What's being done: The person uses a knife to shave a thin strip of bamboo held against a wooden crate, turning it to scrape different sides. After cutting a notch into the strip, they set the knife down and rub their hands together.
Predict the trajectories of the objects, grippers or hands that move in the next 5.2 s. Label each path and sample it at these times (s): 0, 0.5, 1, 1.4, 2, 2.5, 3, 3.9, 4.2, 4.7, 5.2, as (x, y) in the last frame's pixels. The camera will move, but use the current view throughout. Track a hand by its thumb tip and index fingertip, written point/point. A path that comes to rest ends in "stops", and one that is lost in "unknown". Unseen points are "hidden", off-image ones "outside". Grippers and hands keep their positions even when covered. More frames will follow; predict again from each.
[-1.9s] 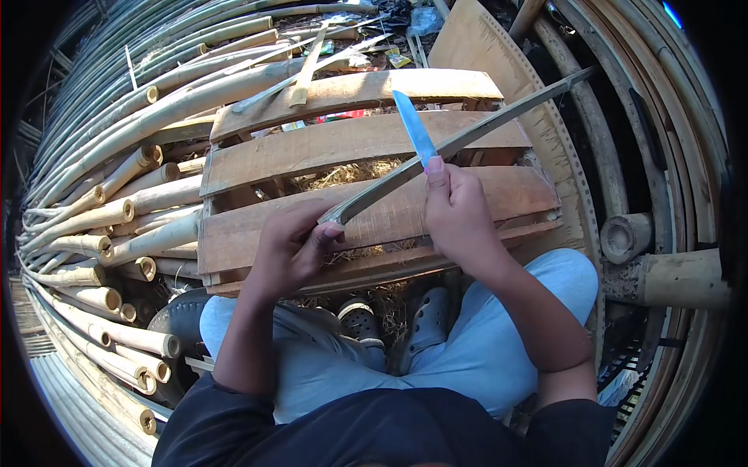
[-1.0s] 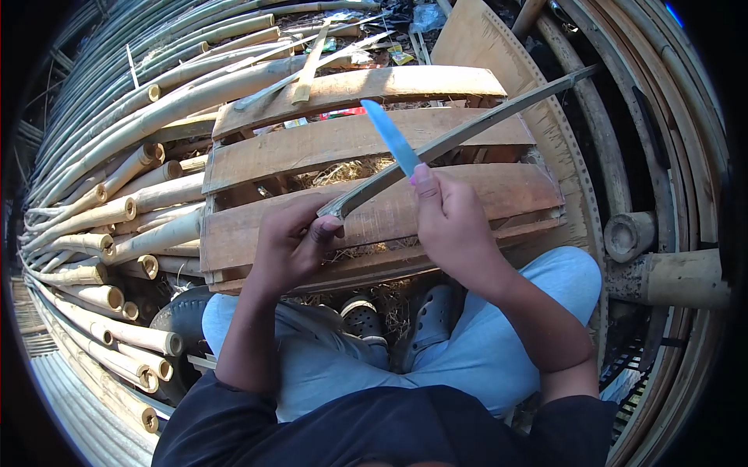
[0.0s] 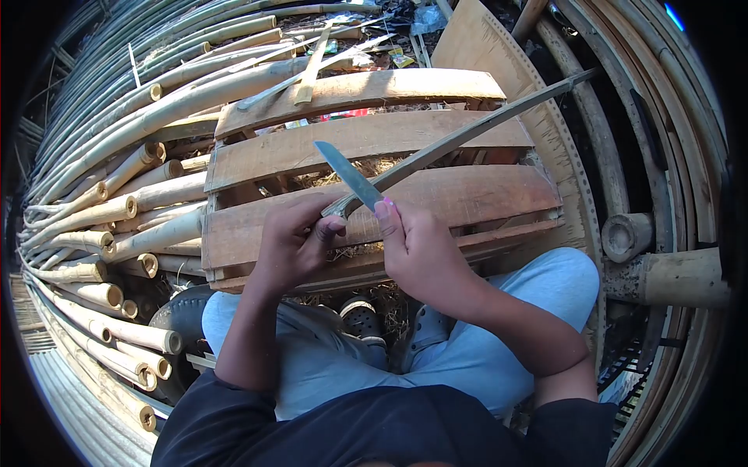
long thin bamboo strip: (453, 141) (459, 143) (480, 157) (492, 163) (480, 160) (481, 162) (476, 161) (472, 160) (464, 153) (482, 142) (505, 140)
knife with pink handle: (366, 191) (367, 194) (396, 216) (418, 212) (397, 220) (380, 233) (408, 197) (397, 218) (393, 207) (384, 208) (449, 167)
left hand: (347, 218)/(347, 197) (355, 228)/(352, 199) (375, 254)/(376, 223) (385, 258)/(389, 238) (375, 253)/(375, 234) (383, 256)/(378, 243) (383, 255)/(379, 235) (372, 240)/(377, 223) (365, 238)/(368, 215) (366, 234)/(373, 213) (409, 231)/(379, 233)
right hand: (379, 204)/(390, 231) (388, 217)/(411, 224) (425, 212)/(439, 245) (448, 205)/(455, 241) (432, 220)/(437, 238) (420, 227)/(430, 246) (444, 200)/(449, 218) (434, 201)/(435, 218) (429, 195)/(431, 216) (412, 194)/(424, 220) (483, 164)/(461, 203)

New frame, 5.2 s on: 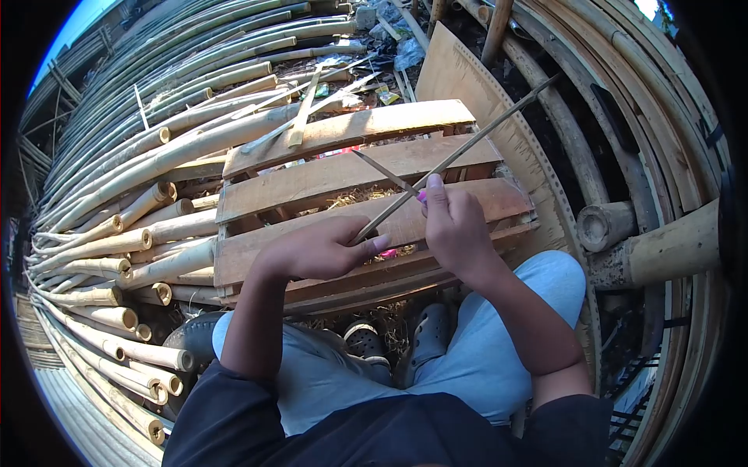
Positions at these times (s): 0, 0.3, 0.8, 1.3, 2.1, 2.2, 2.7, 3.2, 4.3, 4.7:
long thin bamboo strip: (453, 156) (451, 168) (421, 160) (419, 167) (407, 163) (409, 165) (410, 164) (405, 165) (394, 169) (397, 167)
knife with pink handle: (404, 186) (406, 194) (364, 228) (379, 208) (386, 190) (367, 227) (377, 216) (380, 202) (396, 166) (396, 176)
left hand: (379, 241)/(358, 247) (372, 216)/(380, 251) (357, 221)/(358, 246) (359, 225)/(361, 254) (350, 226)/(344, 250) (350, 226)/(346, 251) (349, 227)/(344, 251) (343, 225)/(339, 253) stops
right hand: (430, 178)/(421, 214) (434, 195)/(433, 217) (396, 220)/(406, 236) (405, 197)/(415, 215) (411, 188)/(422, 208) (394, 209)/(406, 226) (413, 182)/(422, 201) (406, 185)/(411, 204) (417, 169)/(428, 192) (420, 161)/(428, 184)

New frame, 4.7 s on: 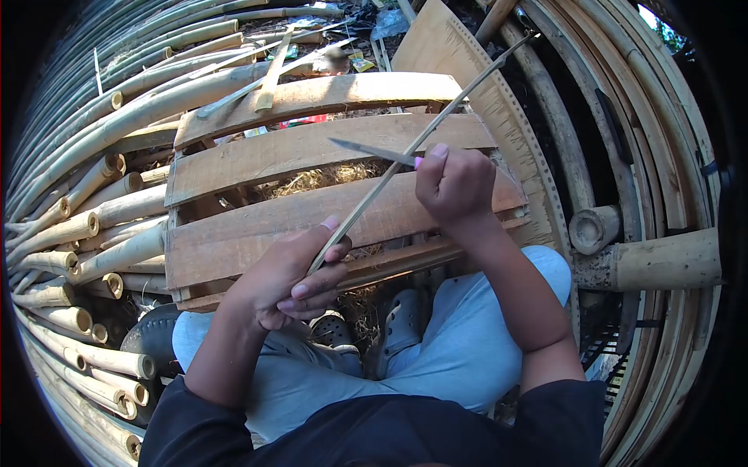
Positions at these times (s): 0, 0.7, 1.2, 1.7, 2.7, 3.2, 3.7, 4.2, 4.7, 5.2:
knife with pink handle: (397, 158) (382, 171) (376, 169) (421, 119) (464, 109) (405, 162) (397, 148) (419, 128) (410, 153) (428, 125)
right hand: (431, 143)/(434, 170) (417, 158)/(425, 188) (410, 164)/(412, 189) (437, 138)/(443, 166) (471, 109)/(471, 138) (428, 146)/(435, 172) (429, 140)/(441, 166) (452, 130)/(459, 158) (442, 149)/(447, 174) (456, 127)/(457, 155)

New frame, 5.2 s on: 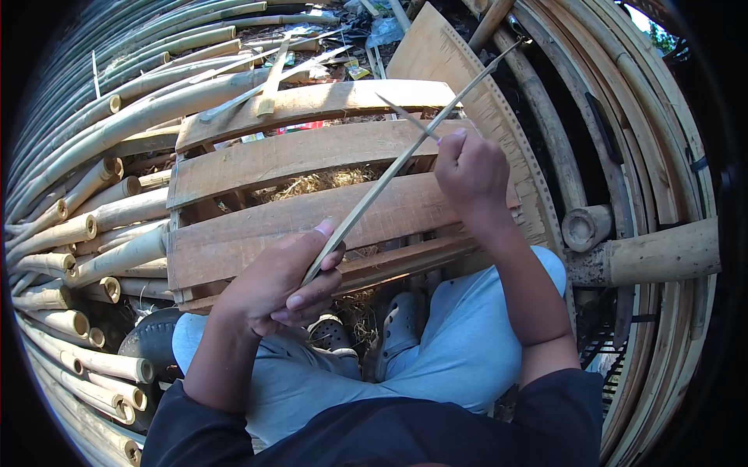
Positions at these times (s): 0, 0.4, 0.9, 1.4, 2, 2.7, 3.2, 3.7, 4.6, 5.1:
long thin bamboo strip: (404, 158) (404, 153) (405, 152) (410, 154) (403, 159) (394, 173) (393, 154) (401, 161) (396, 155) (391, 160)
knife with pink handle: (425, 130) (380, 174) (395, 159) (442, 107) (409, 133) (406, 150) (356, 212) (422, 120) (428, 117) (383, 171)
left hand: (325, 218)/(328, 265) (325, 216)/(323, 264) (323, 218)/(325, 261) (331, 220)/(331, 264) (328, 217)/(323, 261) (330, 217)/(326, 261) (316, 213)/(312, 251) (327, 221)/(322, 263) (321, 218)/(314, 255) (318, 221)/(312, 262)
right hand: (452, 131)/(453, 158) (411, 169)/(420, 197) (425, 149)/(427, 178) (459, 120)/(459, 151) (437, 131)/(435, 157) (421, 148)/(425, 173) (387, 195)/(397, 220) (451, 128)/(450, 156) (451, 125)/(449, 153) (415, 162)/(420, 187)

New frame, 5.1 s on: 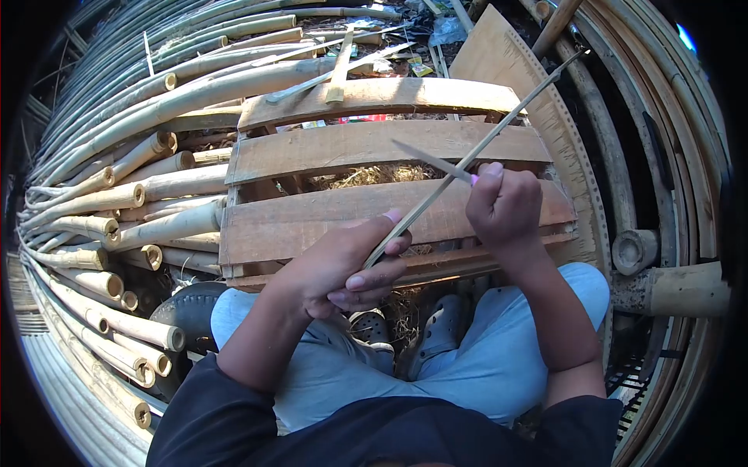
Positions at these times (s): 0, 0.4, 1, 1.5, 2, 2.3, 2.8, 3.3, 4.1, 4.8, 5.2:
long thin bamboo strip: (469, 160) (470, 148) (421, 135) (412, 146) (423, 137) (402, 155) (402, 161) (434, 145) (460, 129) (476, 120) (474, 121)
knife with pink handle: (455, 170) (469, 169) (457, 158) (418, 170) (461, 174) (459, 174) (467, 140) (460, 142) (463, 121) (392, 187) (396, 183)
left hand: (390, 212)/(381, 252) (411, 235)/(403, 254) (352, 217)/(350, 215) (355, 218)/(342, 222) (358, 223)/(350, 214) (363, 210)/(354, 196) (370, 218)/(366, 208) (377, 210)/(367, 204) (371, 201)/(368, 188) (376, 207)/(372, 192) (377, 206)/(371, 190)
right hand: (487, 164)/(488, 190) (495, 164)/(490, 191) (477, 165)/(480, 197) (430, 187)/(441, 194) (473, 187)/(484, 197) (463, 183)/(471, 195) (474, 155)/(478, 150) (462, 157)/(474, 163) (463, 150)/(478, 157) (409, 202)/(434, 205) (411, 200)/(435, 197)

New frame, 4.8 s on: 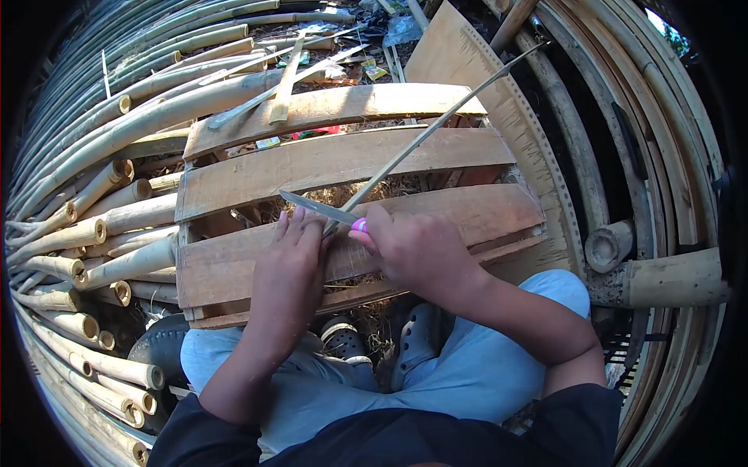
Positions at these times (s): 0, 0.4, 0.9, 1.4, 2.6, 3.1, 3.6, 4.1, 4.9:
knife with pink handle: (340, 216) (345, 211) (342, 212) (342, 210) (367, 174) (356, 188) (354, 197) (368, 176) (349, 207)
right hand: (359, 232)/(387, 231) (361, 228)/(388, 221) (354, 228)/(383, 223) (358, 227)/(387, 222) (375, 207)/(401, 206) (373, 207)/(399, 207) (371, 211)/(398, 208) (379, 193)/(405, 191) (370, 221)/(396, 214)

